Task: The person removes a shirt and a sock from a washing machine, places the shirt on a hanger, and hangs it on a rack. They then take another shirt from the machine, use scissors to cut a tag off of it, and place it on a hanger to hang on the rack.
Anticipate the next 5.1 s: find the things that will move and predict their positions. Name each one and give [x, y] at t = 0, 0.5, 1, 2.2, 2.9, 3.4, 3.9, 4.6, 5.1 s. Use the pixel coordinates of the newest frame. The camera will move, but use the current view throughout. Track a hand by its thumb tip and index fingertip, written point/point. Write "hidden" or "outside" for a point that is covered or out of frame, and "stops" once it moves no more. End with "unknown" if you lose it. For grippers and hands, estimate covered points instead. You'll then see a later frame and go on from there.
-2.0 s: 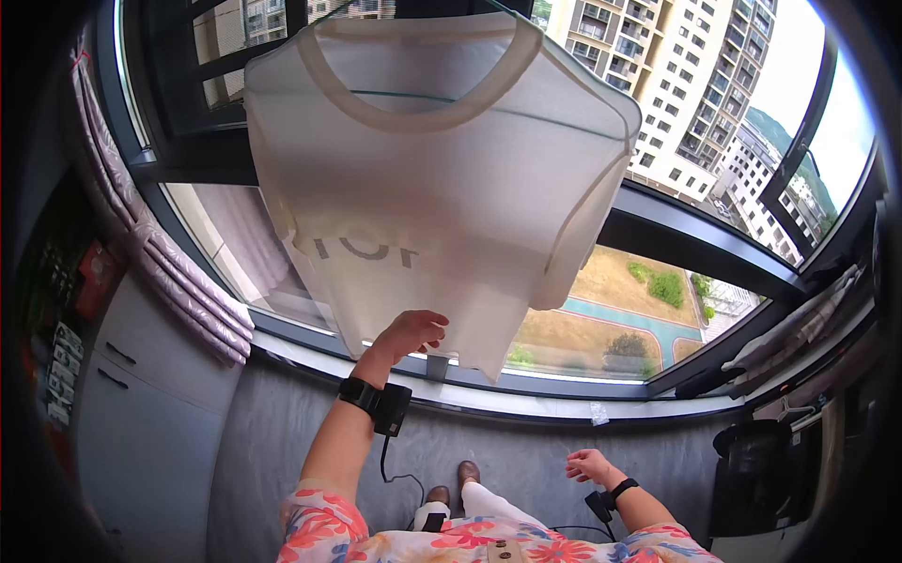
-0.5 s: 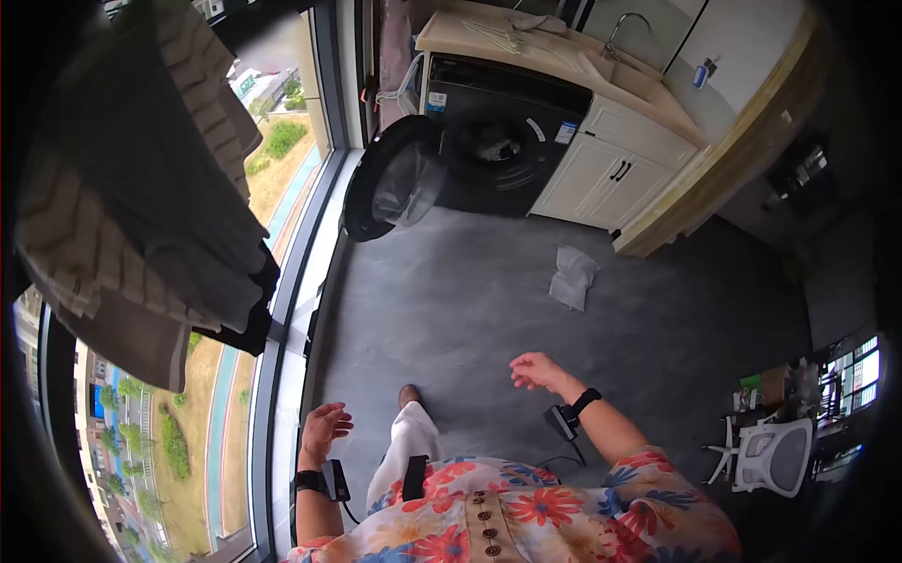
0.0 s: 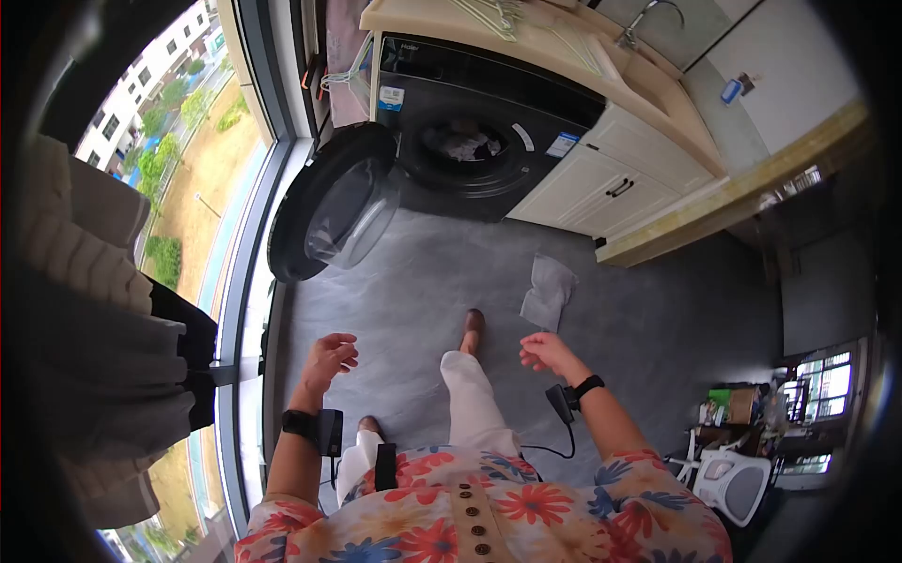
white T-shirt with dark lettering: [465, 142] [465, 142] [465, 142] [464, 173] [496, 138] [506, 182] [526, 351] [548, 378] [561, 358]
left hand: [351, 347]/[354, 341] [449, 310]/[451, 310] [470, 325]/[471, 325] [480, 282]/[453, 275] [428, 184]/[419, 182] [428, 280]/[368, 290] [465, 357]/[445, 343] [496, 434]/[476, 424] [539, 365]/[526, 361]
right hand: [526, 345]/[522, 344] [502, 201]/[499, 203] [473, 161]/[472, 160] [491, 149]/[489, 155] [510, 90]/[503, 90] [498, 70]/[484, 71] [599, 320]/[547, 336] [540, 314]/[532, 332] [546, 338]/[537, 354]

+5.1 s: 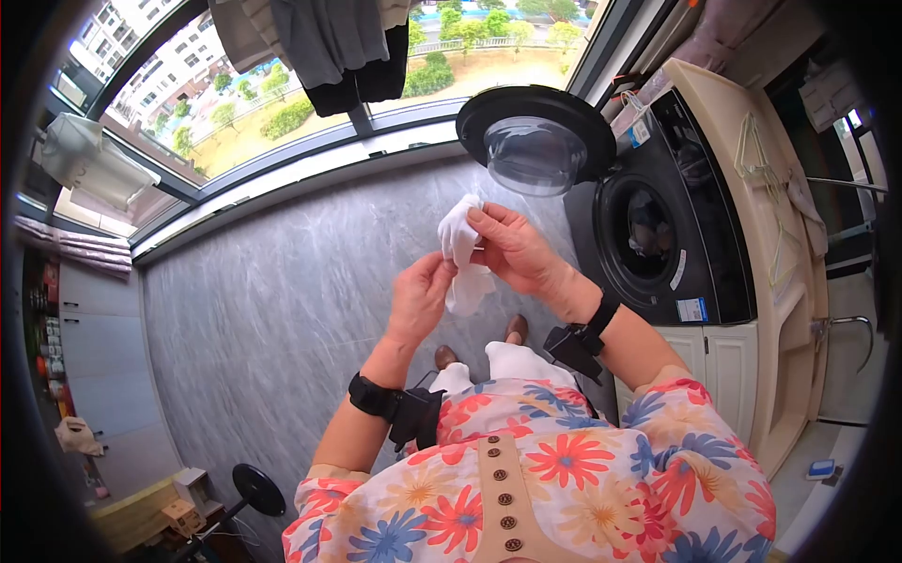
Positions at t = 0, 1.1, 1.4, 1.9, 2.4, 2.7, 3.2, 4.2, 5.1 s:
white T-shirt with dark lettering: [462, 251] [456, 257] [437, 261] [418, 260] [448, 237] [446, 229] [451, 222] [477, 236] [464, 226]
left hand: [453, 263]/[455, 259] [387, 265]/[393, 262] [425, 218]/[459, 221] [316, 220]/[362, 197] [405, 272]/[387, 253] [414, 245]/[420, 240] [418, 236]/[430, 235] [444, 232]/[458, 234] [376, 239]/[401, 219]
right hand: [476, 211]/[459, 214] [543, 170]/[534, 175] [448, 273]/[442, 277] [472, 266]/[467, 250] [496, 196]/[477, 196] [484, 185]/[467, 187] [483, 176]/[463, 175] [487, 207]/[458, 187] [559, 166]/[549, 140]

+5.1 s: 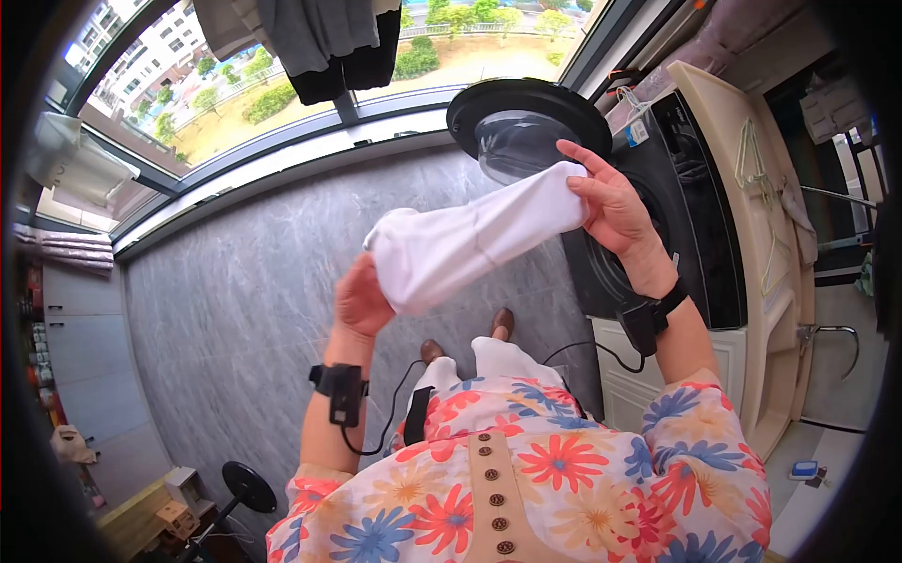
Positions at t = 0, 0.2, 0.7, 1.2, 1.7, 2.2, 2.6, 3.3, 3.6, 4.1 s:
white T-shirt with dark lettering: [468, 242] [467, 235] [449, 239] [435, 221] [447, 217] [433, 265] [411, 262] [394, 250] [379, 253] [368, 237]
left hand: [372, 255]/[396, 230] [370, 254]/[404, 237] [346, 252]/[359, 216] [398, 258]/[410, 224] [431, 330]/[442, 304] [411, 246]/[433, 246] [369, 238]/[408, 220] [324, 248]/[378, 216] [317, 257]/[360, 215] [289, 250]/[304, 212]
right hand: [572, 181]/[560, 150] [570, 174]/[559, 144] [596, 151]/[590, 132] [530, 159]/[528, 115] [454, 151]/[437, 146] [479, 174]/[472, 167] [433, 283]/[420, 285] [407, 314]/[396, 301] [424, 293]/[405, 288] [506, 185]/[495, 186]

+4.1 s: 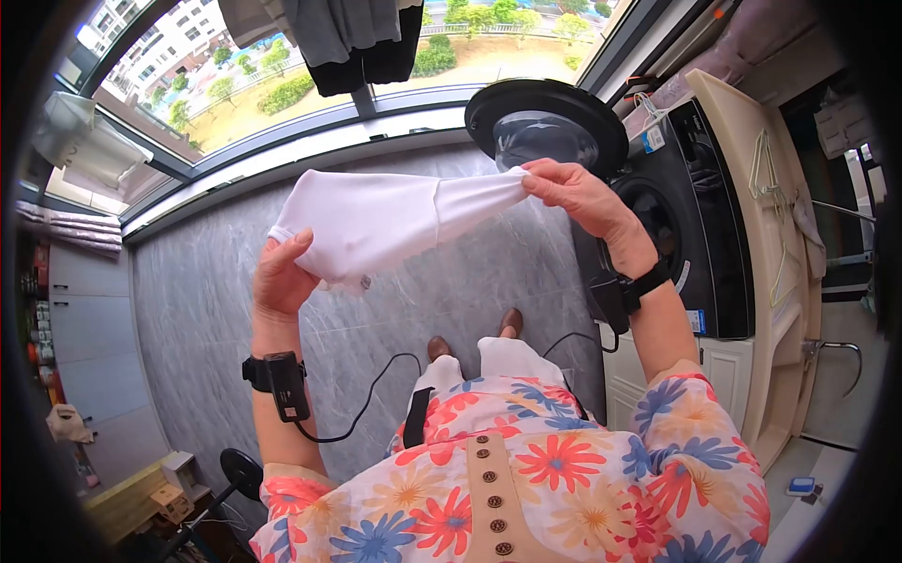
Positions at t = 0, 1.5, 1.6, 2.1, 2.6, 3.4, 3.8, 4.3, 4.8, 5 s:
white T-shirt with dark lettering: [388, 225] [416, 239] [414, 238] [431, 242] [541, 297] [674, 243] [672, 246] [669, 235] [655, 179] [637, 175]
green wire hanger: [782, 249] [782, 249] [782, 249] [782, 249] [782, 249] [791, 263] [798, 282] [837, 272] [786, 146] [754, 87]
left hand: [307, 233]/[323, 197] [394, 247]/[403, 203] [394, 250]/[400, 201] [383, 245]/[383, 195] [493, 250]/[491, 240] [663, 213]/[659, 209] [666, 207]/[662, 205] [667, 192]/[660, 187] [656, 124]/[645, 122] [645, 103]/[636, 107]
right hand: [528, 180]/[516, 181] [465, 262]/[468, 252] [459, 269]/[458, 258] [463, 231]/[448, 231] [522, 240]/[524, 240] [784, 267]/[783, 273] [798, 291]/[797, 294] [833, 288]/[832, 291] [818, 138]/[807, 129] [797, 89]/[794, 93]

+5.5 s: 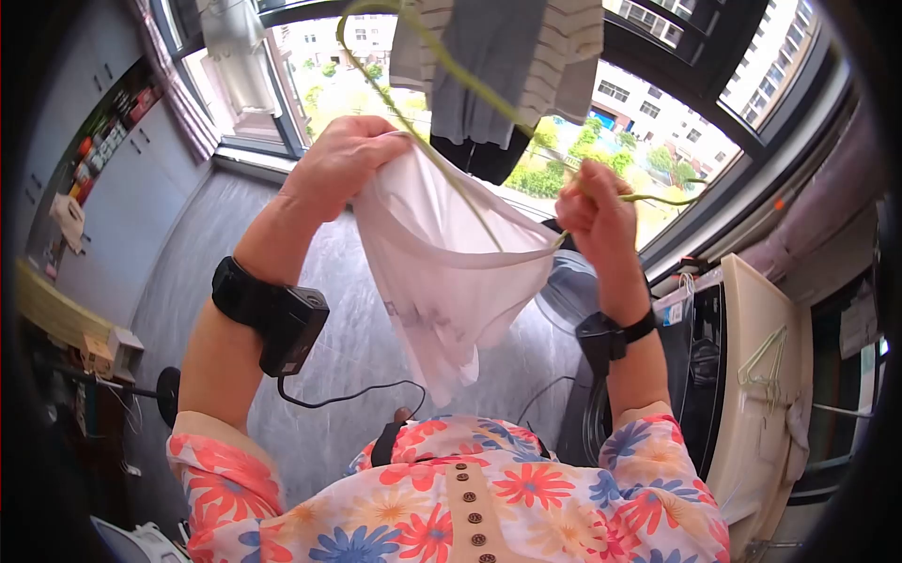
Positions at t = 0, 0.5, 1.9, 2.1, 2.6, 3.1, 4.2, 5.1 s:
white T-shirt with dark lettering: [444, 281] [305, 253] [312, 296] [306, 303] [311, 307] [301, 323] [357, 286] [344, 279]
green wire hanger: [500, 162] [374, 184] [390, 240] [383, 244] [375, 245] [380, 260] [311, 265] [258, 256]
left hand: [406, 141]/[413, 147] [237, 178]/[241, 176] [235, 284]/[237, 279] [226, 288]/[229, 282] [251, 304]/[242, 280] [242, 309]/[251, 315] [230, 318]/[226, 310] [212, 330]/[208, 325]
right hand: [587, 166]/[580, 186] [401, 167]/[411, 180] [405, 211]/[419, 234] [393, 217]/[407, 240] [384, 217]/[398, 243] [378, 237]/[395, 259] [470, 206]/[472, 217] [478, 178]/[476, 188]

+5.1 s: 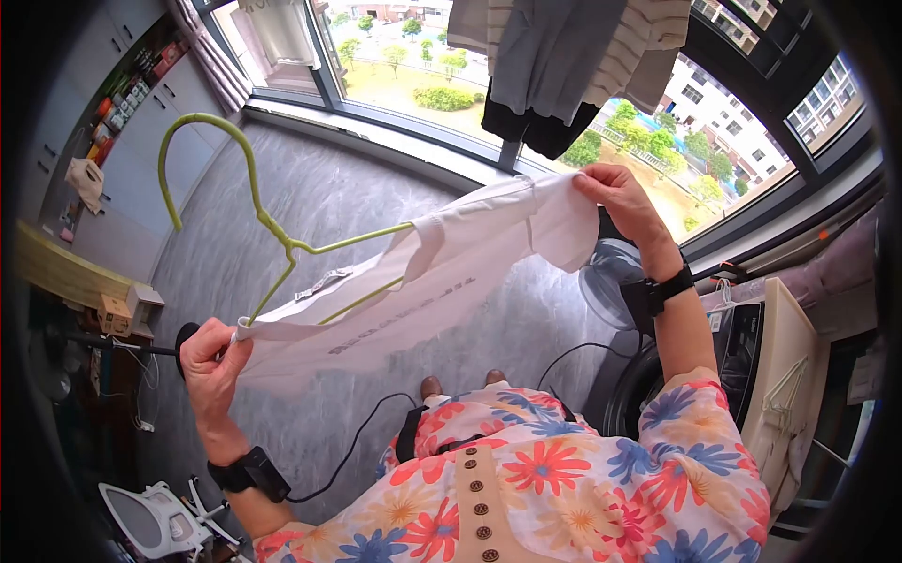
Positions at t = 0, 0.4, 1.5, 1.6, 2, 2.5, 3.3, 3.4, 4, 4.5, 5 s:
white T-shirt with dark lettering: [423, 289] [394, 290] [433, 311] [433, 311] [436, 295] [436, 293] [222, 233] [209, 222] [218, 116] [204, 49] [209, 41]
green wire hanger: [310, 253] [319, 252] [336, 250] [342, 248] [348, 246] [359, 233] [202, 144] [189, 133] hidden hidden outside
left hand: [252, 340]/[246, 333] [255, 334]/[250, 325] [266, 332]/[259, 321] [266, 331]/[260, 322] [275, 343]/[268, 334] [283, 341]/[277, 335] [151, 252]/[154, 249] [140, 243]/[142, 240] [186, 245]/[190, 249] [204, 170]/[210, 172] [211, 183]/[219, 186]
right hand: [578, 177]/[572, 187] [550, 172]/[528, 177] [571, 224]/[569, 209] [567, 222]/[564, 203] [578, 196]/[573, 185] [537, 199]/[521, 178] [297, 105]/[303, 102] [280, 94]/[289, 92] outside outside outside

